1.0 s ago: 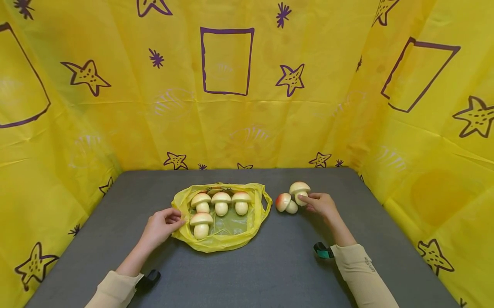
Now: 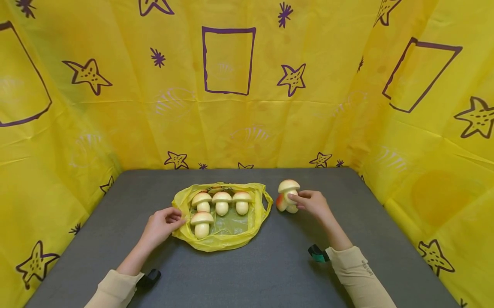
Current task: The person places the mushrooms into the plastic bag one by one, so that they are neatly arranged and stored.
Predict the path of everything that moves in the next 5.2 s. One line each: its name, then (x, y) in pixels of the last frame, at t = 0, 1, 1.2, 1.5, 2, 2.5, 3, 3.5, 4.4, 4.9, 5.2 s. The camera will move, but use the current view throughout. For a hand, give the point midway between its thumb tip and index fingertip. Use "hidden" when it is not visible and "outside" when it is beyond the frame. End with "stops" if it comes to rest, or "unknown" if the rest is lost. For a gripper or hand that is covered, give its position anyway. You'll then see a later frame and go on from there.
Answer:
cream toy mushroom with reddish cap: (289, 191) (273, 194) (268, 195) (263, 196) (253, 200) (244, 202) (236, 207) (231, 211) (224, 220) stops
right hand: (290, 196) (271, 200) (268, 201) (262, 203) (252, 207) (243, 210) (234, 213) (228, 220) (222, 230) stops

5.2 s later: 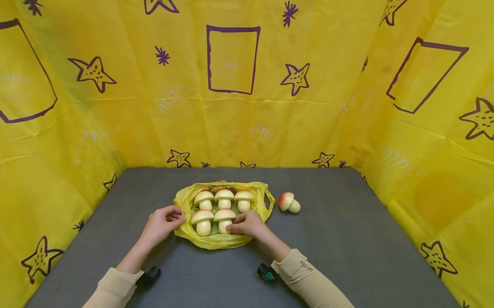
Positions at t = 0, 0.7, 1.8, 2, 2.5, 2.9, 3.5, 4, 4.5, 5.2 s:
right hand: (225, 230) (230, 226) (265, 204) (271, 202) (281, 199) (289, 197) (297, 199) (294, 204) (290, 207) (288, 208)

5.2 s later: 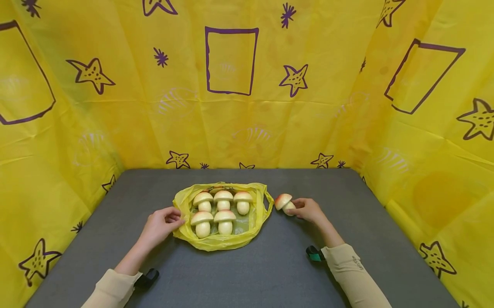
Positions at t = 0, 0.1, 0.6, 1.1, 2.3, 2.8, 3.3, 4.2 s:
cream toy mushroom with reddish cap: (285, 204) (285, 204) (284, 204) (284, 203) (274, 204) (269, 206) (261, 207) (249, 212)
right hand: (287, 209) (287, 209) (286, 211) (285, 211) (274, 212) (268, 214) (261, 215) (248, 220)

